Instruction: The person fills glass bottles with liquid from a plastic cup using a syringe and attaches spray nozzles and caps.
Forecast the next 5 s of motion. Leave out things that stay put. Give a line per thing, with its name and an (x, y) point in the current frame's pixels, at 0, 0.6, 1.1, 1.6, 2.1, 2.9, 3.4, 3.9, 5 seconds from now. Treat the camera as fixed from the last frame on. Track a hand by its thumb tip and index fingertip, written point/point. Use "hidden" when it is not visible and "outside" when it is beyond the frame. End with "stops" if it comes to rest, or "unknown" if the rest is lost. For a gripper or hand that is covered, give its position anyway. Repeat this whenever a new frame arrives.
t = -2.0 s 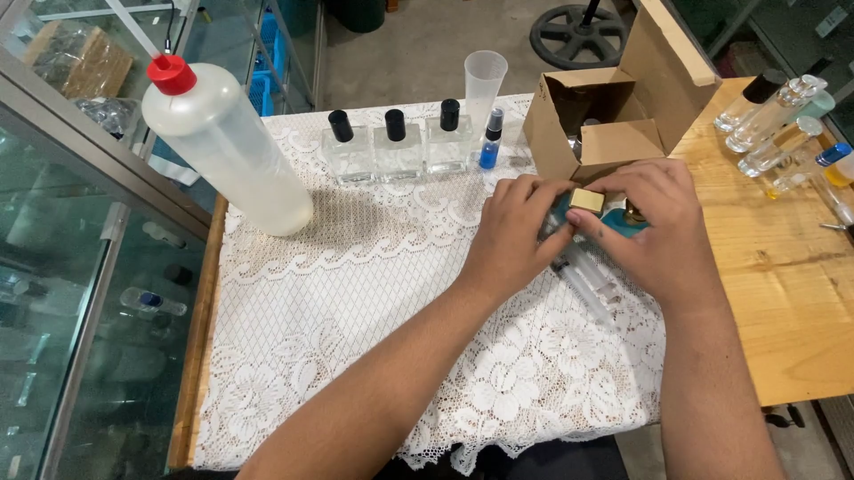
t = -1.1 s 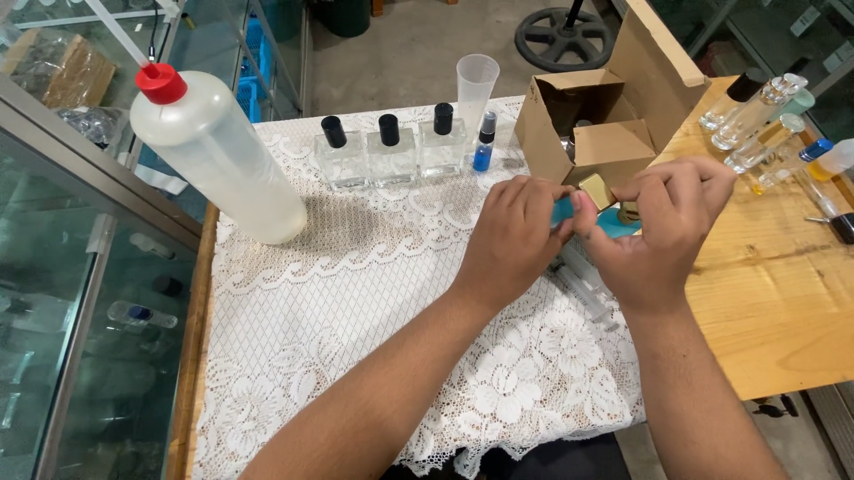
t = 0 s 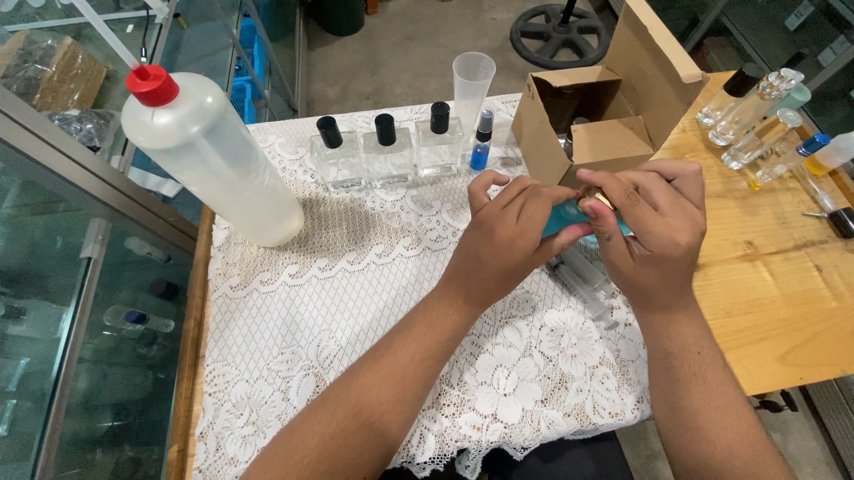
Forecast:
blue perfume bottle with gold cap: (575, 213) (567, 205) (578, 191) (592, 194) (591, 195) (594, 192) (594, 191) (591, 191) (601, 194)
blue perfume bottle with gold cap: (621, 225) (621, 225) (621, 225) (621, 225) (621, 225) (621, 225) (621, 225) (621, 225) (600, 217)
left hand: (591, 231)/(568, 201) (575, 215)/(555, 193) (570, 214)/(555, 174) (570, 213)/(553, 176) (567, 211)/(550, 175) (566, 210)/(550, 178) (563, 210)/(550, 185) (561, 210)/(547, 185) (560, 212)/(547, 209)
right hand: (587, 198)/(582, 172) (578, 206)/(574, 169) (587, 187)/(589, 158) (593, 190)/(597, 163) (602, 211)/(616, 172) (572, 197)/(630, 171) (572, 205)/(614, 166) (566, 216)/(634, 173) (585, 244)/(618, 224)

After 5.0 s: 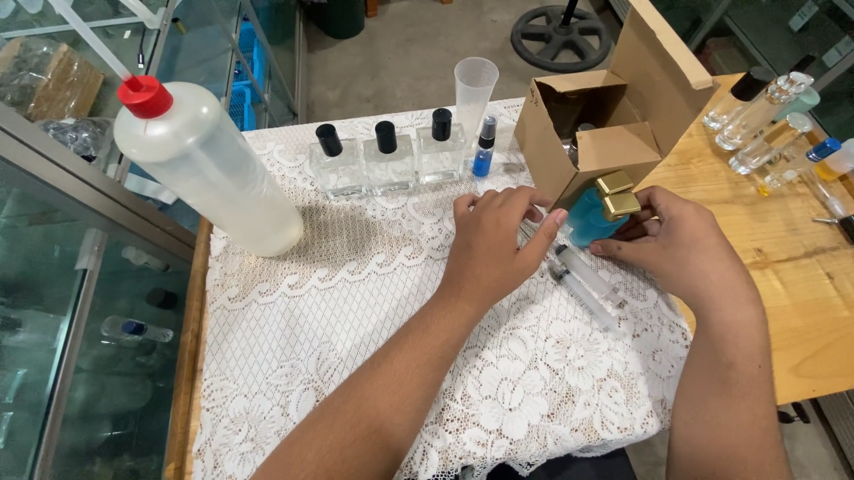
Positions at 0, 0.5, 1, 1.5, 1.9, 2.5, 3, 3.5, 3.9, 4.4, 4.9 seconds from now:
left hand: (561, 216)/(549, 214) (535, 170)/(551, 154) (474, 267)/(460, 225) (529, 300)/(500, 222) (532, 292)/(506, 227) (527, 311)/(506, 244) (526, 300)/(496, 257) (513, 275)/(480, 231) (442, 195)/(441, 218) (433, 191)/(455, 194) (434, 196)/(448, 192)
right hand: (587, 249)/(620, 228) (573, 214)/(559, 198) (454, 203)/(423, 180) (499, 178)/(460, 208) (505, 174)/(448, 187) (467, 194)/(431, 199) (420, 216)/(399, 213) (494, 200)/(429, 219) (499, 197)/(436, 217) (444, 211)/(429, 204) (446, 208)/(433, 205)

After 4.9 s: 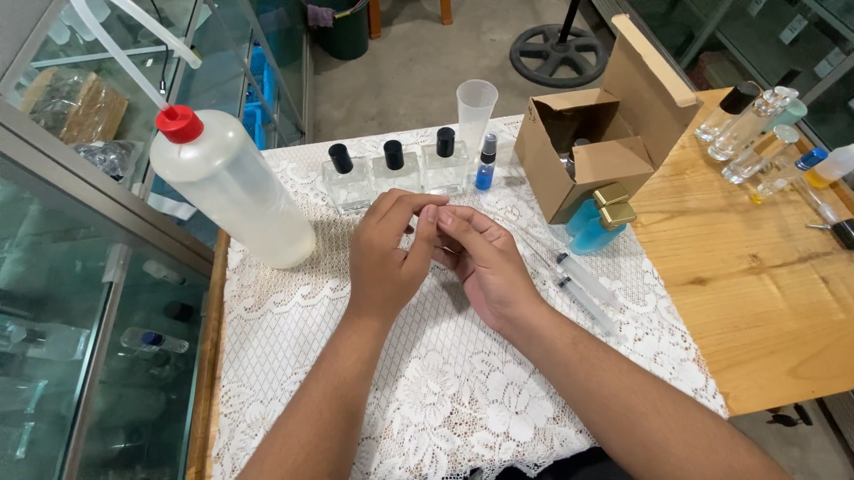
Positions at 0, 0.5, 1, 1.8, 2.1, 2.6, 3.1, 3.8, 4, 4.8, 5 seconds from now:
square clear glass bottle: (396, 176) (396, 176) (396, 176) (396, 176) (396, 176) (396, 176) (407, 187) (416, 216) (414, 222) (423, 206) (423, 204)
black spray nozzle cap with tube: (394, 155) (394, 155) (394, 155) (394, 155) (394, 155) (397, 159) (402, 171) (411, 188) (408, 198) (412, 171) (416, 176)
left hand: (431, 204)/(446, 200) (408, 196)/(423, 190) (375, 189)/(317, 134) (388, 188)/(325, 127) (416, 195)/(392, 130) (411, 195)/(404, 145) (413, 200)/(408, 166) (443, 212)/(423, 183) (437, 208)/(436, 175) (425, 188)/(435, 157) (442, 190)/(423, 163)
right hand: (445, 216)/(432, 214) (442, 212)/(437, 219) (503, 181)/(499, 227) (478, 197)/(482, 225) (479, 199)/(484, 225) (482, 200)/(487, 223) (485, 194)/(490, 218) (416, 256)/(434, 182) (413, 246)/(422, 204) (422, 232)/(436, 201) (420, 228)/(434, 196)

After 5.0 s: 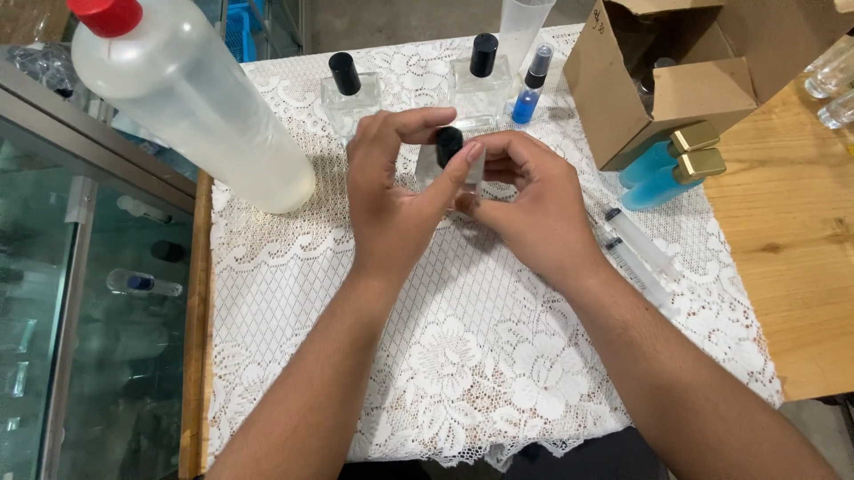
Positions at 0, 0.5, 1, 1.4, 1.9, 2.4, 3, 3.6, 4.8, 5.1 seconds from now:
square clear glass bottle: (450, 175) (454, 174) (448, 193) (445, 197) (456, 208) (457, 215) (457, 215) (457, 215) (467, 224) (468, 222)
black spray nozzle cap with tube: (448, 144) (453, 143) (322, 139) (322, 89) (362, 156) (388, 172) (403, 172) hidden (398, 179) (398, 179)
clear plastic syringe with tube: (639, 241) (639, 241) (639, 241) (639, 241) (639, 241) (643, 243) (648, 245) (681, 229) (656, 69) (633, 78)
left hand: (473, 149)/(450, 111) (466, 149)/(475, 96) (325, 139)/(332, 98) (324, 105)/(325, 20) (377, 167)/(375, 130) (400, 180)/(387, 163) (415, 189)/(390, 194) (466, 212)/(454, 169) (477, 249)/(442, 232) (478, 250)/(448, 221)
right hand: (440, 196)/(460, 155) (447, 191)/(457, 142) (441, 223)/(452, 174) (437, 221)/(453, 177) (454, 240)/(455, 182) (535, 183)/(549, 144) (691, 289)/(646, 263) (702, 286)/(683, 258) outside/(736, 28) outside/(714, 31)

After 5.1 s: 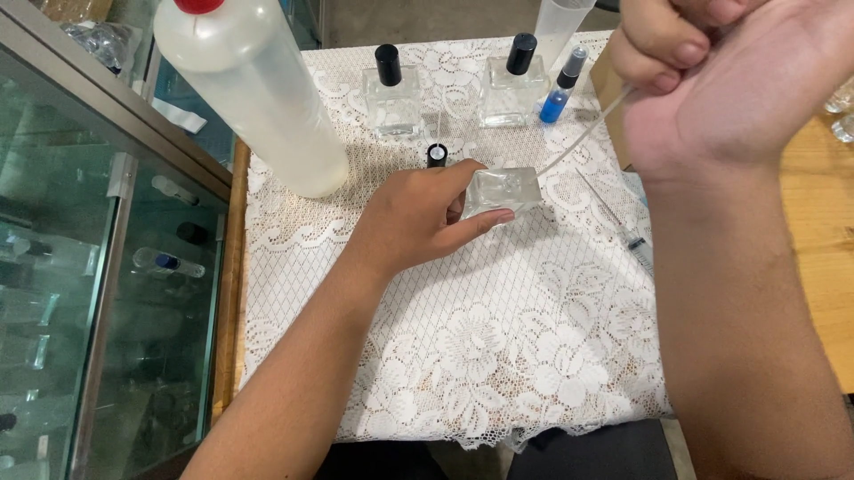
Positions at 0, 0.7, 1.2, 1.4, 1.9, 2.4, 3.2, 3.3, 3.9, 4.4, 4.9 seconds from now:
square clear glass bottle: (502, 193) (508, 193) (507, 191) (503, 184) (480, 152) (480, 156) (478, 156) stops
black spray nozzle cap with tube: (436, 155) (436, 155) (436, 155) (436, 155) hidden hidden (441, 151) (435, 152) (438, 116) (503, 156) (576, 120)
clear plastic syringe with tube: (667, 60) (596, 45) (608, 56) (630, 54) (795, 25) (685, 203) (611, 244) (602, 249) stops
left hand: (507, 222)/(477, 197) (512, 224)/(478, 202) (511, 221)/(471, 207) (509, 214)/(471, 199) (487, 173)/(460, 145) (488, 177)/(460, 168) (438, 172)/(442, 139) (440, 172)/(446, 141) (445, 135)/(434, 107) (504, 178)/(493, 133) (474, 188)/(460, 149)
right hand: outside/(745, 14) outside/(572, 46) outside/(603, 92) outside/(624, 91) outside (680, 219)/(664, 191) (556, 192)/(551, 177) (548, 139)/(539, 134) (581, 124)/(576, 104) (519, 135)/(499, 144) (573, 100)/(576, 95)

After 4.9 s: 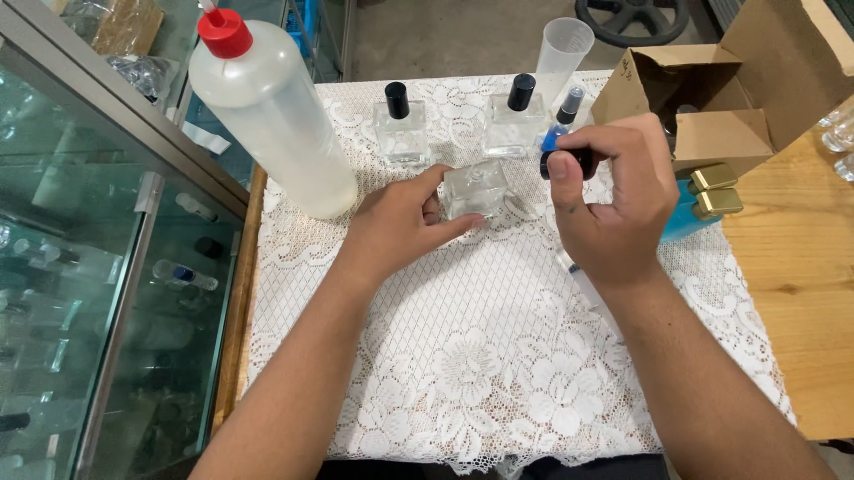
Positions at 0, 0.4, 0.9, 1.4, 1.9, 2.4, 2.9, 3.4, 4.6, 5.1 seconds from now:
black spray nozzle cap with tube: (566, 163) (573, 161) (498, 176) (496, 177) (498, 177) (492, 177) (499, 173) (502, 183) (496, 183) (487, 172)
left hand: (471, 222)/(459, 183) (482, 218)/(452, 211) (487, 224)/(449, 216) (487, 226)/(442, 220) (482, 222)/(465, 196) (479, 222)/(462, 195) (481, 221)/(465, 196) (484, 227)/(470, 199) (473, 221)/(461, 194) (463, 213)/(457, 183)
right hand: (561, 146)/(565, 140) (564, 150)/(570, 145) (492, 184)/(502, 159) (493, 195)/(505, 165) (500, 183)/(503, 166) (497, 178)/(495, 169) (490, 184)/(503, 165) (496, 192)/(504, 172) (472, 200)/(493, 174) (481, 208)/(490, 158)

